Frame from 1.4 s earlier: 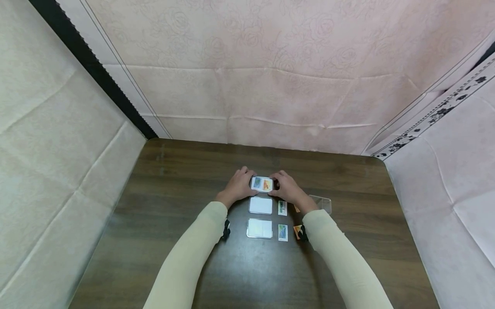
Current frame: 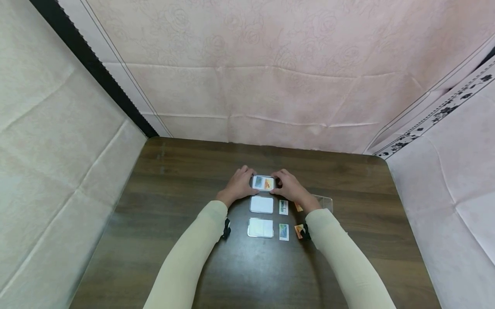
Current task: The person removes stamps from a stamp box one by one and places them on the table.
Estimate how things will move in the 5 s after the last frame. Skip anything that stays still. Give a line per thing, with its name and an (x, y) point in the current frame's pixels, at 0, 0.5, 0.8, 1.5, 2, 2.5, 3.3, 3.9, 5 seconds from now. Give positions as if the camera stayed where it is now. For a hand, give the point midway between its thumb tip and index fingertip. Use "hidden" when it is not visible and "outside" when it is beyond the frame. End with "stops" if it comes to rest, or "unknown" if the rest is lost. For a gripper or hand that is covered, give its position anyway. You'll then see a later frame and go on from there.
clear plastic box lid: (264, 183) (264, 182) (264, 182) (269, 180) (287, 180) (304, 177) (322, 182) stops
right hand: (269, 184) (269, 183) (269, 182) (275, 181) (293, 181) (311, 178) (328, 183) (328, 184) (319, 178)

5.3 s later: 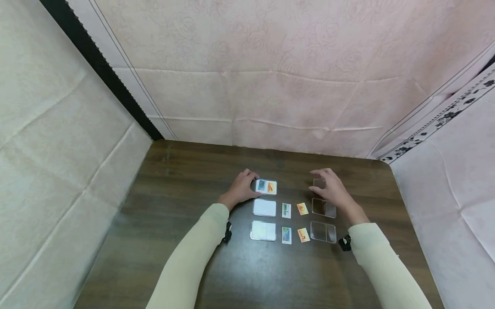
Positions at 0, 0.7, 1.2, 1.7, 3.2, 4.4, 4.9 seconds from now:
orange postage stamp: (271, 187) (271, 187) (271, 187) (271, 187) (274, 184) (303, 188) (302, 189)
right hand: (309, 180) (282, 182) (273, 186) (272, 187) (276, 181) (304, 185) (303, 185)

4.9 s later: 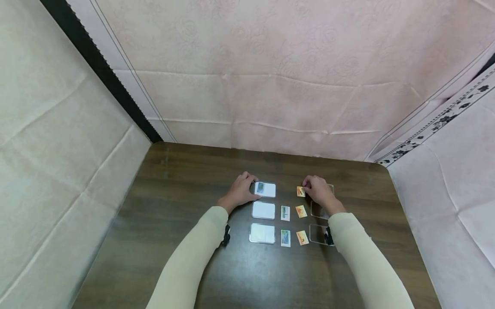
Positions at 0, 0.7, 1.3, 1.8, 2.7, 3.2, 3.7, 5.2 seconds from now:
right hand: (301, 188) (277, 186) (264, 187) (263, 188) (261, 187) (261, 187) (260, 183) unknown

